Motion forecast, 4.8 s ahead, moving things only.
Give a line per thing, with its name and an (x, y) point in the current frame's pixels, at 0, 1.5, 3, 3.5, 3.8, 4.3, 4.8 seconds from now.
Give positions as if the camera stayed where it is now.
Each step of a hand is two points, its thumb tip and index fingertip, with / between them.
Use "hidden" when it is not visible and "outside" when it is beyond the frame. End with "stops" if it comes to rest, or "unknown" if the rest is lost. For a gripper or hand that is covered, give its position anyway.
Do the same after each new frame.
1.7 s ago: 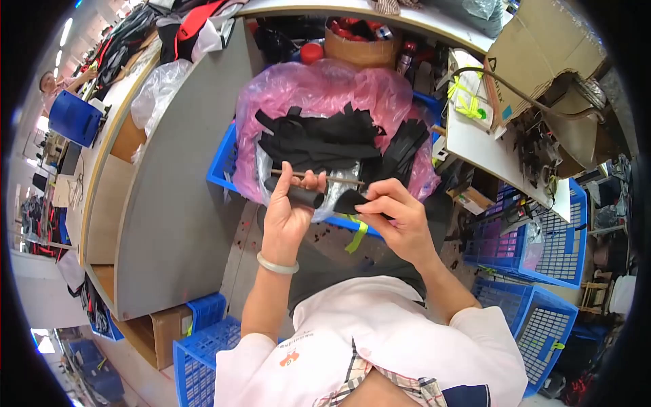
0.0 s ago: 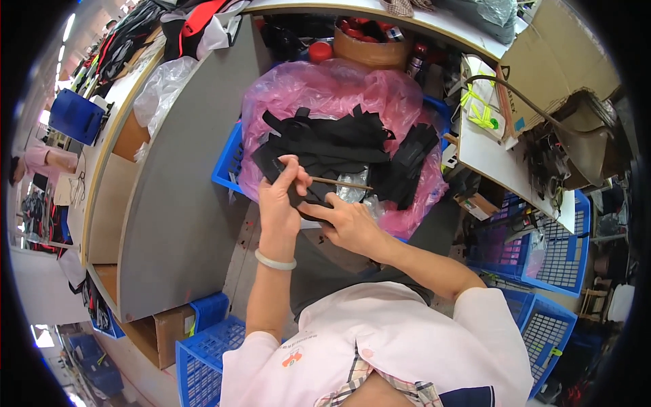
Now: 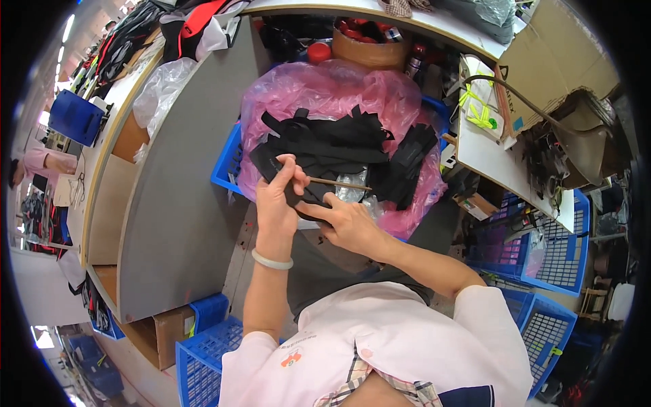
short black fabric sleeve: (303, 194) (347, 252) (356, 218) (354, 217) (345, 235) (363, 198) (404, 166)
black webbing strap: (313, 207) (356, 243) (361, 210) (353, 227) (344, 227) (363, 196) (404, 169)
left hand: (287, 160)/(288, 160) (363, 275)/(375, 277) (364, 235)/(357, 235) (370, 224)/(374, 241) (357, 211)/(372, 228) (367, 218)/(371, 224) (353, 223)/(354, 224)
right hand: (326, 229)/(301, 205) (372, 231)/(364, 225) (374, 188)/(375, 191) (347, 174)/(359, 192) (344, 194)/(358, 203) (362, 166)/(369, 177) (410, 152)/(414, 153)

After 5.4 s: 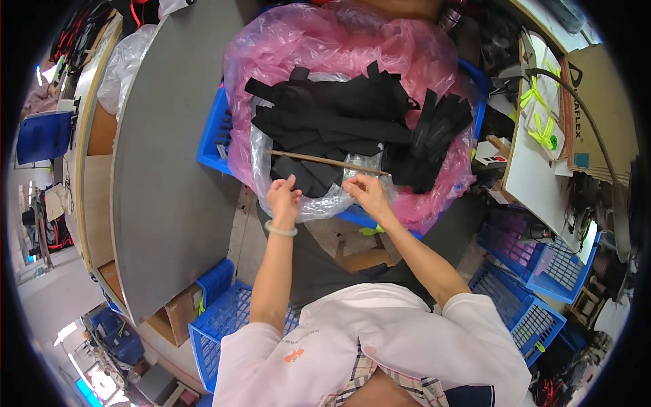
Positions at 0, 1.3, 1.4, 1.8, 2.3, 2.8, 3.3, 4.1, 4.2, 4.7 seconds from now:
short black fabric sleeve: (290, 171) (351, 214) (357, 208) (355, 197) (340, 185) (350, 184) (337, 199) (341, 195) (345, 197) (328, 215)
left hand: (294, 176)/(289, 185) (366, 236)/(350, 208) (365, 231)/(356, 210) (349, 213)/(351, 205) (341, 197)/(340, 197) (342, 190)/(342, 190) (325, 210)/(331, 212) (338, 206)/(335, 219) (335, 207)/(333, 221) (315, 216)/(319, 229)
right hand: (347, 188)/(346, 187) (378, 227)/(376, 219) (377, 227)/(376, 219) (361, 212)/(363, 207) (351, 196)/(353, 200) (366, 195)/(364, 181) (355, 225)/(347, 200) (350, 212)/(349, 186) (353, 211)/(354, 184) (338, 247)/(323, 212)

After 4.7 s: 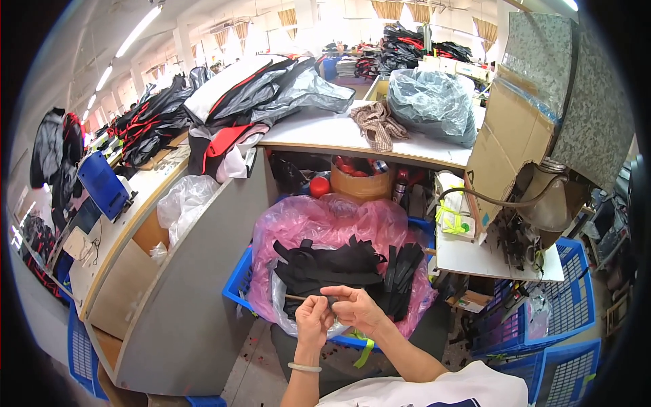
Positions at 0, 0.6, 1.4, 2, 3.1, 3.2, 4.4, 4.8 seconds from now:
short black fabric sleeve: (331, 301) (332, 302) (332, 302) (336, 301) (335, 306) (327, 304) (342, 294) (341, 304)
left hand: (324, 298)/(326, 307) (324, 299)/(326, 306) (327, 301)/(328, 308) (331, 304)/(332, 304) (333, 308)/(336, 304) (326, 307)/(328, 303) (323, 304)/(331, 297) (331, 305)/(337, 298)
right hand: (338, 308)/(329, 291) (338, 305)/(329, 294) (343, 307)/(332, 294) (345, 300)/(339, 291) (340, 298)/(342, 292) (348, 291)/(350, 284) (357, 291)/(355, 290) (355, 300)/(353, 299)

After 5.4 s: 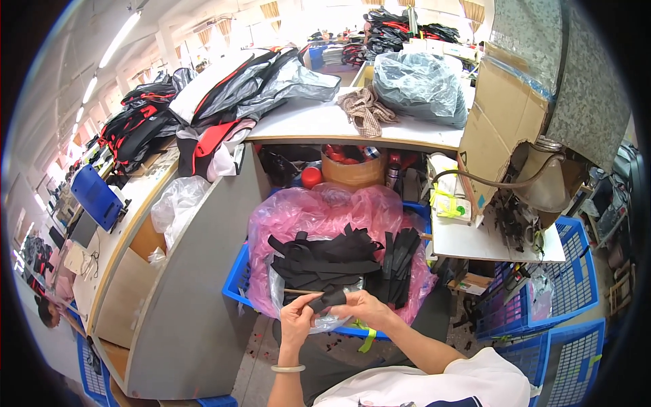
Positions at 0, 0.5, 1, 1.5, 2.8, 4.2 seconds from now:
wooden stick: (313, 292) (313, 292) (313, 292) (313, 292) (313, 292) (305, 307)
short black fabric sleeve: (327, 300) (318, 307) (305, 306) (309, 309) (304, 303) (229, 314)
left hand: (312, 305)/(320, 296) (310, 292)/(313, 288) (291, 287)/(301, 295) (288, 289)/(298, 296) (292, 282)/(298, 300) (204, 306)/(218, 310)
right hand: (338, 304)/(334, 307) (327, 311)/(333, 325) (308, 315)/(309, 321) (311, 315)/(318, 322) (310, 314)/(304, 306) (380, 314)/(374, 313)

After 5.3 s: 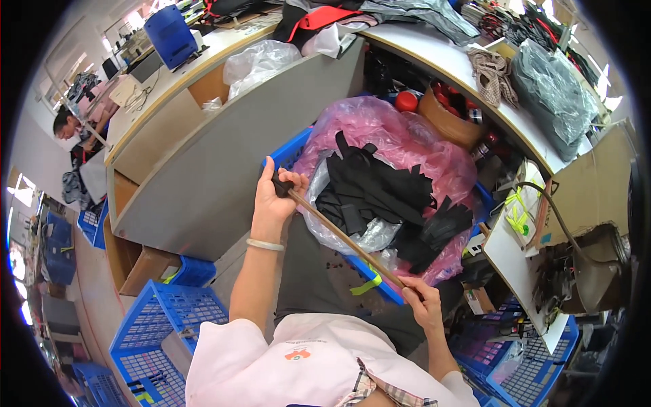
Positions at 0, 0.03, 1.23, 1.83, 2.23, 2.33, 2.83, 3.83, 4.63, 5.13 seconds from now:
wooden stick: (348, 240) (350, 241) (320, 202) (362, 196) (368, 223) (367, 231) (363, 211) (434, 314) stops
short black fabric sleeve: (282, 186) (283, 186) (313, 177) (352, 191) (340, 185) (324, 184) (318, 205) (316, 208) (389, 261) (377, 240)
black webbing strap: hidden hidden hidden hidden (348, 144) (348, 144) (348, 144) (354, 131) (431, 273) (436, 274)
left hand: (270, 157)/(279, 174) (271, 157)/(279, 174) (345, 171)/(336, 202) (357, 181)/(366, 192) (337, 178)/(348, 185) (322, 179)/(332, 185) (311, 201)/(318, 205) (318, 198)/(324, 199) (404, 245)/(404, 250) (391, 216)/(401, 216)
right hand: (407, 291)/(404, 279) (408, 291)/(404, 280) (392, 279)/(388, 261) (389, 276)/(382, 266) (398, 279)/(396, 271) (403, 277)/(403, 271) (385, 241)/(388, 238) (351, 119)/(351, 118) (406, 267)/(418, 257) (427, 282)/(433, 285)

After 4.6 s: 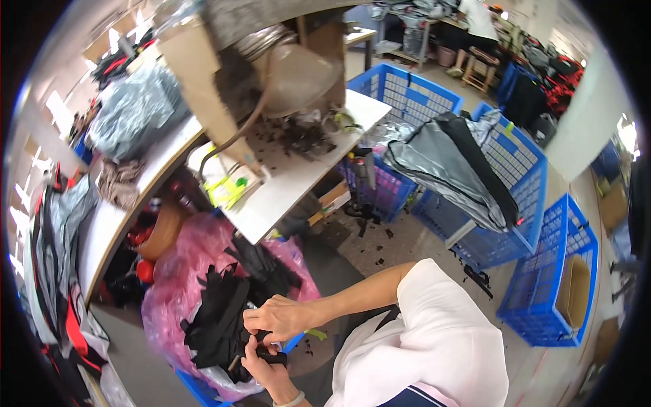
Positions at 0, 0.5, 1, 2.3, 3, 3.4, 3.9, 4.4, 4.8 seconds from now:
short black fabric sleeve: (267, 353) (250, 362) (244, 357) (240, 338) (245, 343) (241, 347) (252, 337) (263, 327) (254, 315)
black webbing strap: (262, 338) (255, 347) (247, 358) (264, 346) (303, 343) (292, 357) (304, 350) (315, 342) (302, 335)
black, silver and red bag: (453, 168) (453, 168) (453, 168) (453, 168) (453, 168) (460, 170) (457, 182) (485, 151) (570, 158)
left hand: (251, 340)/(257, 338) (226, 351)/(226, 340) (227, 347)/(232, 337) (216, 327)/(214, 324) (217, 331)/(219, 327) (219, 333)/(225, 345) unknown
right hand: (270, 342)/(259, 330) (272, 341)/(275, 334) (257, 344)/(260, 339) (266, 350)/(254, 346) (308, 334)/(296, 323) (489, 224)/(496, 213) (455, 245)/(457, 242) (525, 157)/(531, 160) unknown

